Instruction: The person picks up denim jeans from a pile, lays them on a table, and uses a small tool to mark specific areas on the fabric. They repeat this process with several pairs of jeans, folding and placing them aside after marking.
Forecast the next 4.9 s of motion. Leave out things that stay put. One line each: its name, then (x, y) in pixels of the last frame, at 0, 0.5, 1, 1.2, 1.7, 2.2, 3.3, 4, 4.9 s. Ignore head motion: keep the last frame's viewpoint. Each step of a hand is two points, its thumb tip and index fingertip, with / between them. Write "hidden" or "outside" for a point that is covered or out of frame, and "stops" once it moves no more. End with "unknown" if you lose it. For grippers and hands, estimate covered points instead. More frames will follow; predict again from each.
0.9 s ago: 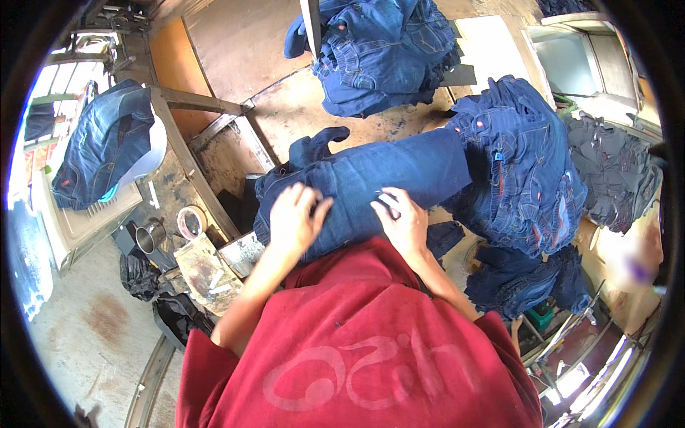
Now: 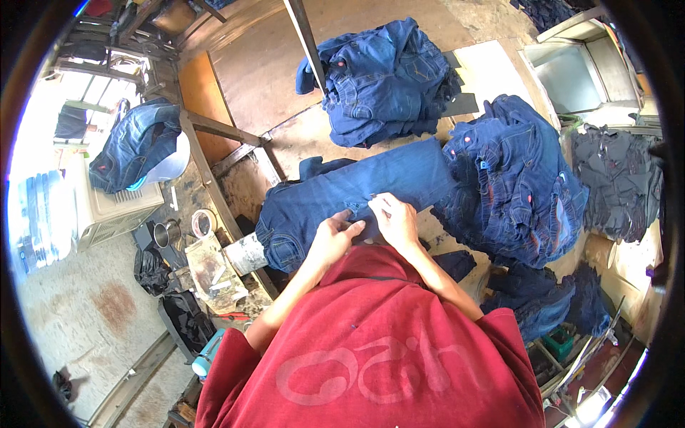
blue denim jeans: (353, 195) (356, 192) (354, 193) (353, 191) (356, 194) (359, 196) (393, 169) (453, 23) (380, 76)
small white marking tool: (382, 205) (388, 205) (378, 223) (380, 214) (403, 199) (459, 176) (499, 106) (609, 74) (600, 191)
left hand: (356, 223)/(349, 209) (366, 236)/(349, 210) (355, 253)/(346, 205) (354, 254)/(346, 206) (358, 225)/(357, 224) (300, 235)/(288, 226) (320, 171)/(327, 169) (390, 22)/(393, 21) (530, 172)/(532, 166)
right hand: (373, 204)/(375, 202) (380, 204)/(386, 204) (378, 214)/(387, 219) (382, 211)/(390, 216) (404, 198)/(406, 198) (451, 176)/(456, 178) (491, 99)/(490, 105) (600, 67)/(597, 74) (586, 186)/(596, 192)

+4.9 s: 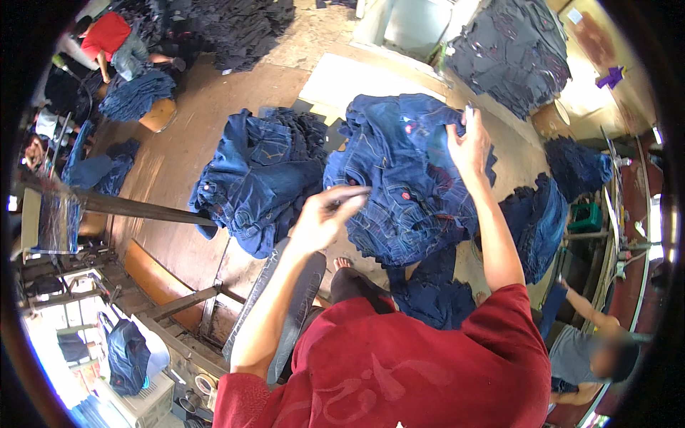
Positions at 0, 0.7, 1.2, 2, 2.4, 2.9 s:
blue denim jeans: (407, 160) (341, 192) (299, 275) (290, 306) (307, 274) (308, 262)
small white marking tool: (467, 114) (333, 275) (339, 270) (346, 263) (358, 205) (388, 177)
left hand: (355, 200)/(361, 187) (272, 253)/(290, 239) (249, 335)/(260, 322) (233, 362)/(239, 351) (279, 319)/(260, 310) (344, 274)/(331, 240)
right hand: (450, 126)/(463, 121) (334, 284)/(327, 274) (317, 298)/(316, 285) (336, 243)/(340, 254) (335, 206)/(345, 207) (359, 171)/(375, 181)

